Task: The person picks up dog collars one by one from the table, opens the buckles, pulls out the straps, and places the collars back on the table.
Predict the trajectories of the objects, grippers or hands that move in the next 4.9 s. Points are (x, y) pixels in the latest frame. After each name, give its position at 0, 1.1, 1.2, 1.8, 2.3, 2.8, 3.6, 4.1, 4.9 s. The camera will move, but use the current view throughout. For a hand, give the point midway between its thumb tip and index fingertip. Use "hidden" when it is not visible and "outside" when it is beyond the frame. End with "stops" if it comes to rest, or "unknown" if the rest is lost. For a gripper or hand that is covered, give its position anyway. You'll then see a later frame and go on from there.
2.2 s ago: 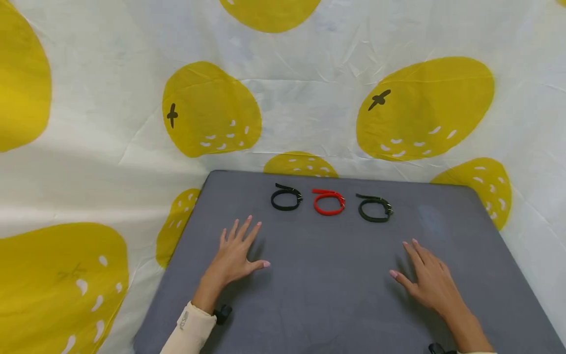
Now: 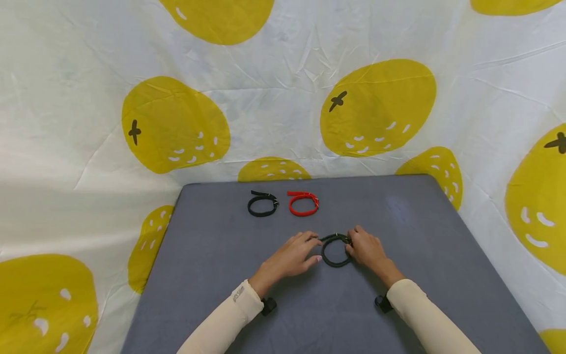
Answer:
dark green dog collar: (336, 250) (322, 257) (318, 259) (307, 265) (308, 264) (307, 267) (308, 264) (305, 267) (304, 268)
left hand: (328, 253) (328, 249) (328, 251) (321, 259) (319, 261) (319, 266) (320, 265) (319, 272) (317, 274)
right hand: (354, 245) (337, 253) (334, 255) (324, 263) (327, 261) (328, 264) (333, 261) (323, 272) (322, 270)

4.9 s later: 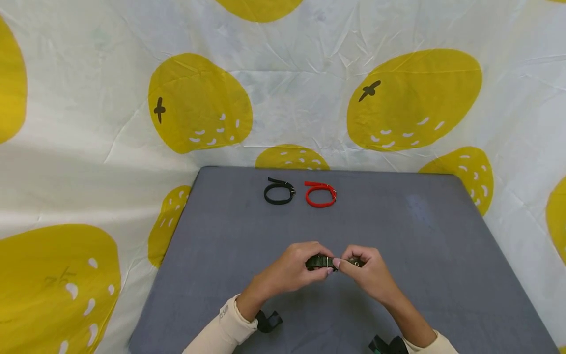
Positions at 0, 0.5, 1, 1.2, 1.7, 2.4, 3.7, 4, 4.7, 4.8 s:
dark green dog collar: (327, 263) (327, 259) (329, 258) (331, 257) (331, 261) (338, 260) (330, 252) (321, 247) (316, 252) (314, 253)
left hand: (339, 269) (335, 264) (333, 259) (334, 258) (333, 264) (337, 259) (333, 259) (332, 253) (337, 257) (338, 260)
right hand: (344, 266) (349, 258) (346, 256) (345, 257) (336, 264) (335, 261) (342, 249) (347, 249) (348, 259) (349, 259)

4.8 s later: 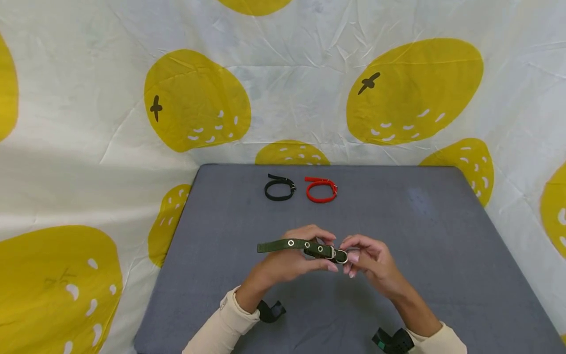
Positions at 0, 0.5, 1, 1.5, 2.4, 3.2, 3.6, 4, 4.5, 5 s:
dark green dog collar: (317, 250) (317, 254) (321, 260) (324, 261) (325, 262) (330, 259) (322, 258) (328, 260) (329, 258) (333, 254)
left hand: (341, 256) (346, 265) (346, 267) (349, 271) (339, 268) (337, 265) (333, 263) (336, 264) (336, 264) (330, 257)
right hand: (352, 255) (351, 259) (360, 262) (354, 262) (352, 264) (362, 262) (345, 262) (360, 268) (355, 268) (375, 257)

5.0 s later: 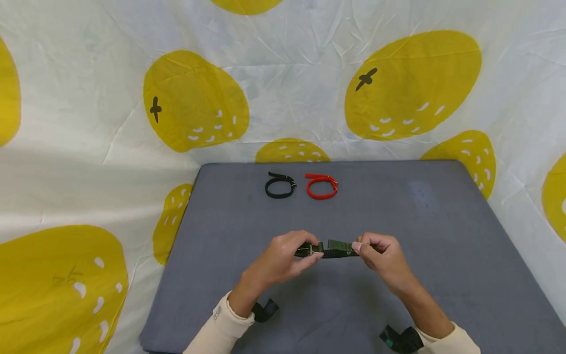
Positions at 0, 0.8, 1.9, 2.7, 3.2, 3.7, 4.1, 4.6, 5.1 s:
dark green dog collar: (327, 251) (326, 253) (328, 269) (329, 274) (329, 272) (332, 278) stops
red dog collar: (322, 187) (322, 187) (322, 187) (322, 187) (322, 187) (322, 187) (322, 187) (324, 188) (323, 207)
left hand: (326, 254) (279, 224) (259, 262) (259, 275) (257, 275) (268, 238) (314, 206) (328, 195) (327, 198)
right hand: (370, 254) (375, 224) (396, 263) (413, 286) (413, 286) (399, 244) (351, 197) (338, 192) (336, 199)

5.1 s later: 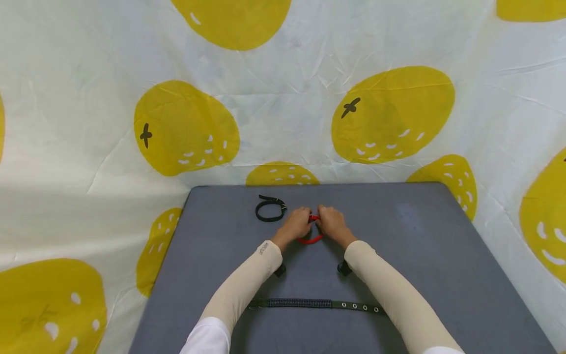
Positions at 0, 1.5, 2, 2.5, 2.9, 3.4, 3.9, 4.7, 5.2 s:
red dog collar: (312, 228) (319, 258) (319, 269) (315, 271) (315, 272) (314, 274) (309, 280) stops
left hand: (317, 219) (326, 250) (329, 267) (329, 268) (325, 270) (321, 270) (323, 283) (316, 281) (315, 283)
right hand: (325, 220) (338, 250) (336, 269) (332, 274) (336, 274) (338, 275) (334, 285) (329, 279) (331, 280)

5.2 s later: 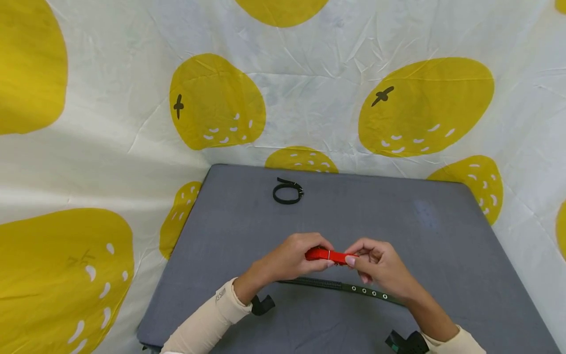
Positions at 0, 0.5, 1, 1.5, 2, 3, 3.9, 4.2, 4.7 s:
red dog collar: (331, 257) (331, 256) (332, 256) (331, 252) (334, 249) (340, 251) (343, 250) (345, 252) (327, 244)
left hand: (337, 262) (338, 263) (339, 260) (335, 257) (332, 251) (336, 253) (339, 257) (339, 259) (340, 250)

